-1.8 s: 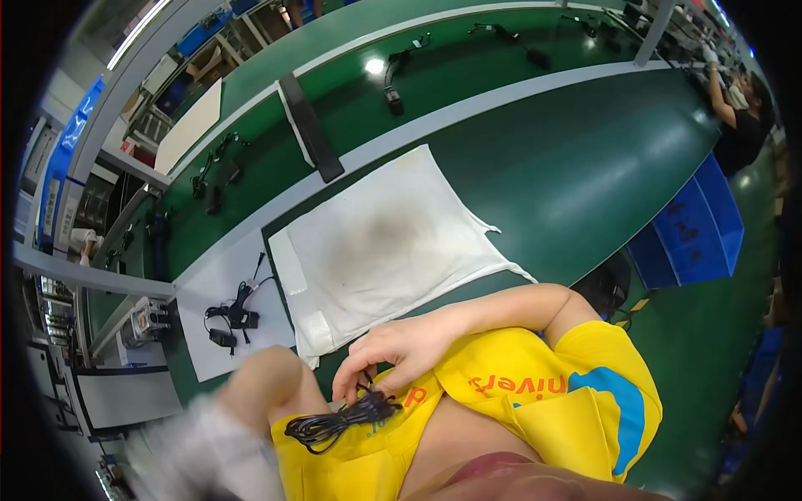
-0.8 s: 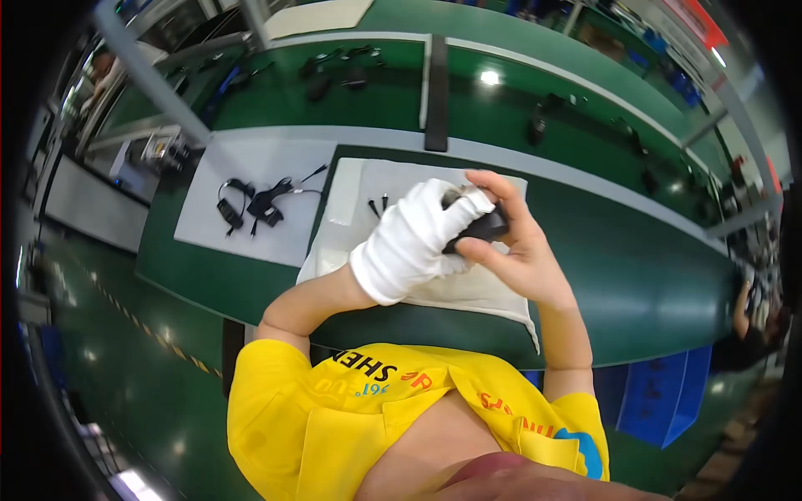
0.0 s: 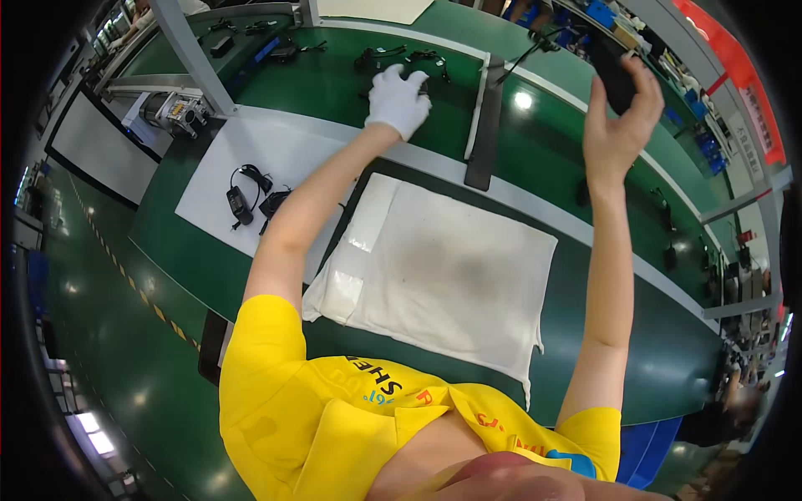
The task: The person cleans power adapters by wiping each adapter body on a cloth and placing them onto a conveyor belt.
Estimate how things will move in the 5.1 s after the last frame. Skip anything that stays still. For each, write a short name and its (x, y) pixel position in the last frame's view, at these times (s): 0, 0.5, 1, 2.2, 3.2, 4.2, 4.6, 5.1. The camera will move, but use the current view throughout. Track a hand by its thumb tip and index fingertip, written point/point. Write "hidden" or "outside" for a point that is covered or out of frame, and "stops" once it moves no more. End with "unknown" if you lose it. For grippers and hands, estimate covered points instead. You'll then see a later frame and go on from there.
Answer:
black power adapter: (614, 78) (535, 159) (592, 201) stops
black power adapter: (373, 89) (376, 83) (333, 111) (427, 251) (173, 467) (548, 109) (511, 161) (535, 173)
black power adapter: (429, 94) (429, 94) (429, 94) (429, 94) (429, 94) (429, 94) (429, 94) (460, 101)
left hand: (424, 101)/(422, 78) (385, 88)/(379, 80) (315, 141)/(318, 102) (435, 252)/(458, 236) (335, 283)/(270, 149) (407, 303)/(393, 247) (411, 233)/(411, 194) (463, 108)/(464, 90)
right hand: (598, 83)/(627, 61) (526, 167)/(541, 147) (412, 285)/(418, 218) (381, 376)/(382, 372) (403, 426)/(401, 379) (539, 111)/(559, 116) (492, 181)/(524, 169) (471, 219)/(495, 199)

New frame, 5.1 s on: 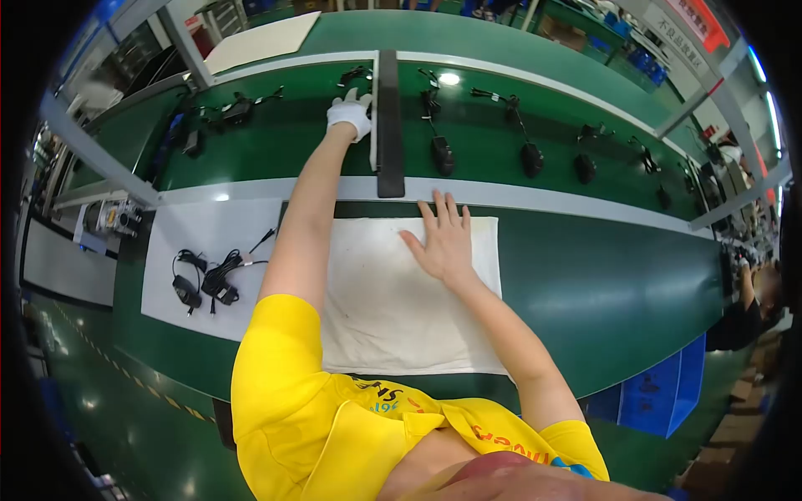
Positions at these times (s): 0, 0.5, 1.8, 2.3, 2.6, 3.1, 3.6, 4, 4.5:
black power adapter: (361, 110) (312, 113) (382, 281) hidden hidden hidden (117, 412) (237, 350) (376, 243)
left hand: (370, 116)/(366, 97) (327, 128)/(314, 93) (380, 291)/(387, 257) unknown
right hand: (406, 231)/(426, 201) (397, 236)/(428, 195) (349, 432)/(336, 394) outside outside outside (327, 490)/(297, 476) (329, 446)/(301, 334) (378, 251)/(368, 213)

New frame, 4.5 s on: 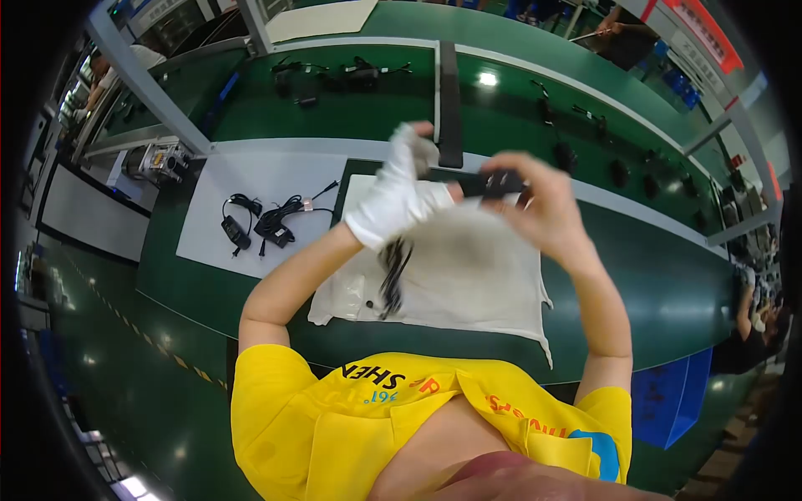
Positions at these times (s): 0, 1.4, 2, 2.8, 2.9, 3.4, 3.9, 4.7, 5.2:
black power adapter: (501, 187) (511, 131) stops
black power adapter: (363, 78) (401, 91) (364, 125) (271, 116) (391, 185) (419, 231) (398, 153) (343, 206) (286, 269)
black power adapter: (306, 93) (306, 93) (367, 203) (288, 178) (282, 176) stops
left hand: (457, 199)/(426, 133) (400, 105)/(398, 82) (286, 48)/(229, 15) (290, 130)/(271, 92) (395, 189)/(397, 169) (422, 243)/(431, 229) (398, 176)/(396, 156) outside (325, 245)/(281, 180)
right hand: (491, 198)/(491, 163) (491, 129)/(526, 118) (350, 154)/(365, 118) (359, 293)/(348, 263) (380, 313)/(373, 295) (388, 324)/(380, 302) (382, 328)/(361, 298) (370, 382)/(332, 354) (405, 296)/(435, 190)

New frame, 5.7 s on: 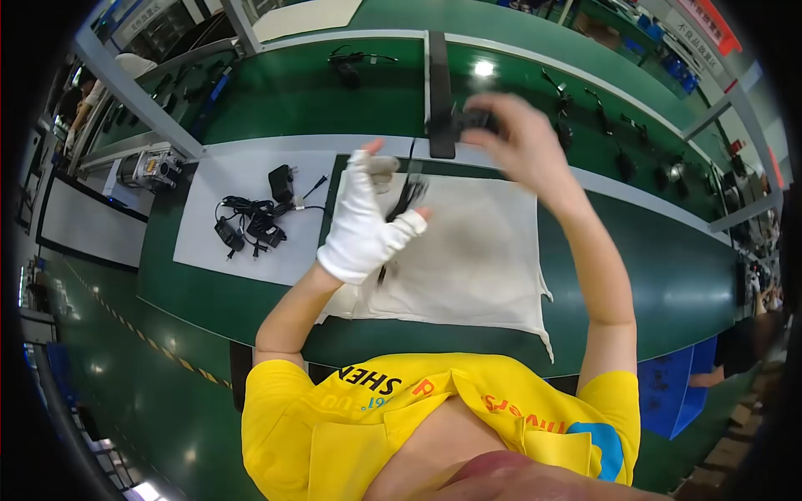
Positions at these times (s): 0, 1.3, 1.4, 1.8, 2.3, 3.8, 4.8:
black power adapter: (479, 125) (517, 133) (517, 133) (517, 133) (517, 133) (528, 134) (588, 167)
black power adapter: (347, 73) (347, 73) (347, 73) (373, 69) (388, 135) (428, 193) (355, 203)
left hand: (429, 221)/(382, 145) (382, 114)/(367, 94) (378, 100)/(362, 81) (395, 83)/(375, 66) (393, 144)/(370, 140) (439, 215)/(419, 185) (370, 236)/(305, 166)

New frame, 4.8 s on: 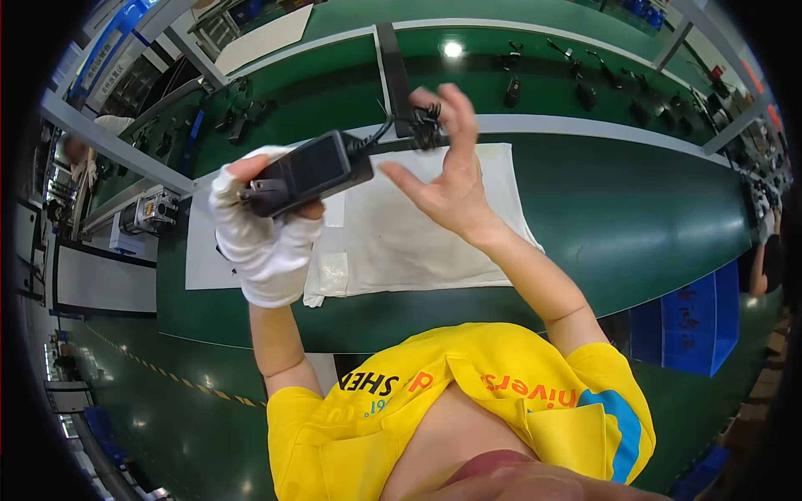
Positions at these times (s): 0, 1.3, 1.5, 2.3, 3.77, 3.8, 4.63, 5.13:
black power adapter: (307, 173) (388, 194) (400, 197) (200, 449) (463, 20) (465, 30) (521, 92) (521, 92)
black power adapter: hidden (247, 110) (247, 110) (247, 110) (266, 104) (266, 103) (247, 125) (279, 183)
left hand: (327, 200)/(256, 150) (386, 216)/(393, 190) (399, 209)/(399, 185) (185, 430)/(148, 400) (306, 110)/(287, 93) (304, 113)/(287, 96) (269, 118)/(233, 96) (321, 172)/(284, 156)
right hand: (385, 176)/(445, 95) (391, 332)/(393, 325) (399, 324)/(405, 318) (370, 386)/(347, 379) (461, 27)/(480, 13) (462, 39)/(481, 26) (370, 164)/(378, 111) (384, 298)/(375, 273)

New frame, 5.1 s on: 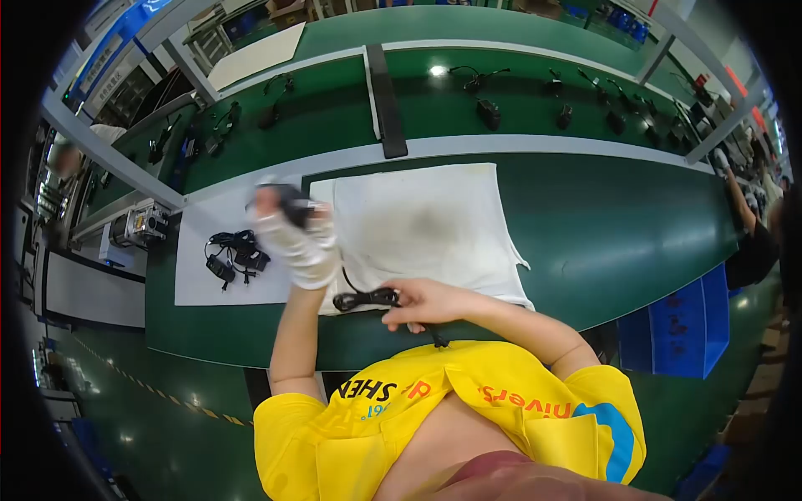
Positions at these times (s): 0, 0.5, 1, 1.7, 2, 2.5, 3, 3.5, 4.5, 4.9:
black power adapter: (288, 204) (383, 230) (352, 176) (201, 161) (185, 217) (369, 180) (447, 83) (455, 115) stops
black power adapter: (268, 116) (268, 116) (268, 116) (268, 116) (268, 116) (268, 116) (305, 99) (352, 133) (368, 227) (427, 203)
left hand: (327, 193)/(289, 175) (396, 236)/(390, 222) (343, 201)/(335, 171) (302, 379)/(248, 323) (292, 396)/(244, 359) (391, 217)/(361, 134) (327, 110)/(312, 95) (351, 148)/(351, 127) (430, 351)/(454, 340) (429, 327)/(449, 325)
right hand: (388, 322)/(376, 296) (398, 352)/(383, 318) (392, 349)/(364, 338) (390, 371)/(350, 365) (389, 381)/(354, 369) (393, 190)/(379, 149) (439, 91)/(463, 86) (370, 147)/(353, 97) (491, 195)/(588, 116) (439, 208)/(436, 177)

